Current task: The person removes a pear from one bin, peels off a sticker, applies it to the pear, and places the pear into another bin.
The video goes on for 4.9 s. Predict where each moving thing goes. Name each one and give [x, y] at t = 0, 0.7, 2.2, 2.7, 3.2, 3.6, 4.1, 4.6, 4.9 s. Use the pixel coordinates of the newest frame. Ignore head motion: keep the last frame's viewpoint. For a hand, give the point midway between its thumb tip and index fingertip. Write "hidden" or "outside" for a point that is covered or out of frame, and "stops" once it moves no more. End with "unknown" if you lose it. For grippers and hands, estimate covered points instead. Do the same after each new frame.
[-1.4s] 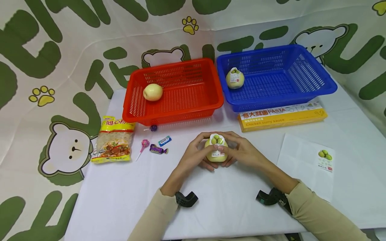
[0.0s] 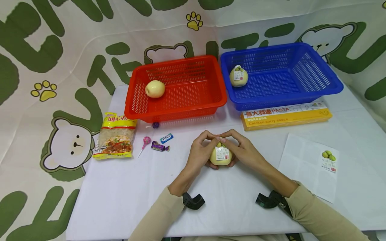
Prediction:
pale yellow pear with label: [221, 153] [220, 150] [237, 100] [265, 66] [259, 74] stops
left hand: [217, 141] [217, 144] [236, 99] [266, 61] [257, 70] [258, 58] [174, 82] [122, 111] [123, 111]
right hand: [217, 140] [218, 140] [329, 85] [330, 85] [327, 86] [329, 85] [331, 86] [312, 76] [225, 67]

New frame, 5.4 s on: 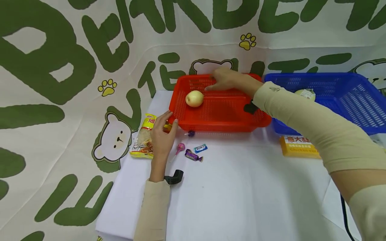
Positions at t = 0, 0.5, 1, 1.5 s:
pale yellow pear: [194, 99] [192, 100] [211, 95] [253, 157]
right hand: [206, 87] [187, 101] [205, 96] [250, 159]

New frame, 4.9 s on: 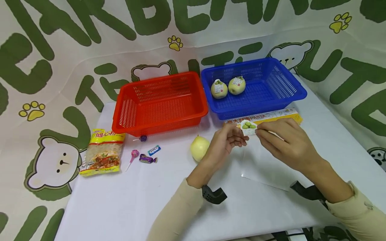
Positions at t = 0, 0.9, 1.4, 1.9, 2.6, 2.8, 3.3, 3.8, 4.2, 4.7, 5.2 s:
pale yellow pear: [201, 149] [201, 149] [201, 149] [203, 150] [203, 151] [202, 151] [203, 151] [204, 153] [205, 155] [207, 157] [205, 150]
white sticker with pear picture: [249, 127] [204, 136] [202, 141] [201, 142] [201, 143] [200, 146] [202, 149] [204, 151] [205, 151] [207, 154] [205, 146]
left hand: [241, 133] [197, 140] [193, 147] [196, 137] [199, 141] [199, 144] [201, 149] [201, 147] [202, 145] [201, 145] [202, 149]
right hand: [257, 134] [208, 137] [206, 143] [200, 140] [199, 142] [199, 145] [202, 148] [200, 144] [201, 143] [201, 144] [210, 139]

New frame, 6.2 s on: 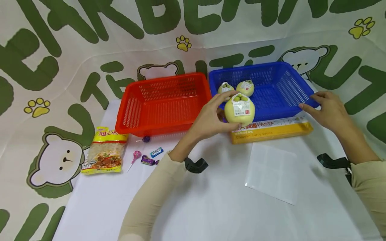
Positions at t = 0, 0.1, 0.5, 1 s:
pale yellow pear: [239, 110] [245, 99] [255, 74] [265, 83]
white sticker with pear picture: [241, 106] [247, 95] [255, 70] [267, 80]
left hand: [236, 107] [242, 96] [255, 71] [264, 81]

